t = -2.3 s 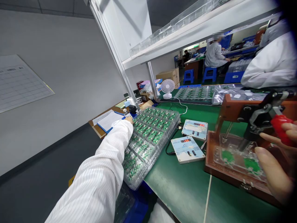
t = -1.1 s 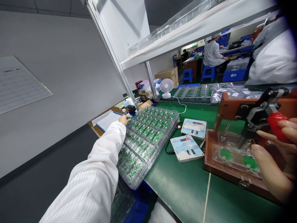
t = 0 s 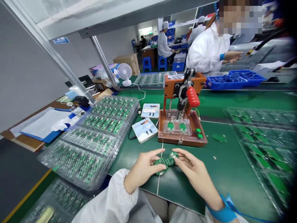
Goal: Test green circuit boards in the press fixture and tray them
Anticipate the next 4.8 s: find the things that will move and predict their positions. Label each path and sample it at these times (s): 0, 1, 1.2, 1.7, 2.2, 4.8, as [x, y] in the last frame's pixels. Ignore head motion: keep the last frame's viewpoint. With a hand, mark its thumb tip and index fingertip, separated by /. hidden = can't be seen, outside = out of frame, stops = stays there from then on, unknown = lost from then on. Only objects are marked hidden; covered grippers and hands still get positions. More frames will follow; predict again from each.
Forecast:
red-handled press lever: [193, 97] [193, 97] [193, 97] [193, 96] [192, 44] [189, 51]
green oval circuit board: [159, 164] [173, 162] [169, 156] stops
green oval circuit board: [172, 159] [181, 161] stops
green oval circuit board: [161, 170] [171, 167] stops
green oval circuit board: [169, 162] [183, 165] stops
left hand: [166, 166]/[166, 152] [180, 163]/[176, 164] [171, 157]/[163, 165] [171, 159]/[162, 169] [173, 159]/[164, 169] unknown
right hand: [175, 158]/[173, 151] [195, 163]/[184, 156] [200, 134]/[196, 124] [192, 108]/[188, 97] [193, 28]/[184, 41] [260, 107]/[265, 108]

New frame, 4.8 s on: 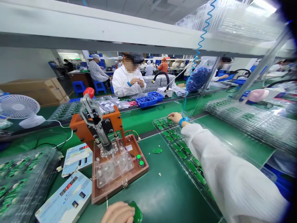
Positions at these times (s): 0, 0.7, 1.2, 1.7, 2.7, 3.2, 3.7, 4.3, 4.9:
red-handled press lever: [89, 94] [89, 94] [89, 94] [89, 94] [89, 94] [78, 83] [55, 170] [81, 167] [87, 166]
green oval circuit board: outside outside outside [106, 189] [104, 177] stops
green oval circuit board: [134, 213] [134, 213] [133, 216] [126, 178] [114, 175] stops
right hand: [167, 117]/[169, 116] [150, 163]/[147, 162] outside/[132, 212] [130, 187]/[127, 178] [129, 131]/[126, 128] [74, 69]/[68, 70] [84, 161]/[67, 147] [99, 173]/[82, 164] [102, 169]/[79, 162]

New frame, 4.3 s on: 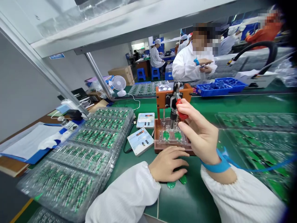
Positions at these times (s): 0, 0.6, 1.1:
left hand: [188, 171]/[189, 168] [146, 141]/[148, 125] [146, 145]/[149, 124]

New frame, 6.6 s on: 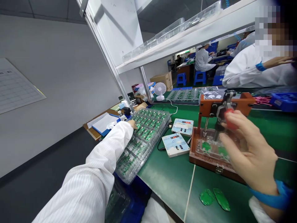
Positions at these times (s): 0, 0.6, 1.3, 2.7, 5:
bunch of green circuit boards: [136, 126] [135, 128] [187, 184] [200, 186] [200, 186]
left hand: [138, 127]/[135, 127] [137, 128]/[136, 127] [186, 187]/[194, 189] [190, 165]/[176, 171] [196, 173]/[180, 174]
right hand: [220, 136]/[229, 117] [219, 136]/[229, 117] [198, 190]/[193, 173] [271, 205]/[264, 211] unknown

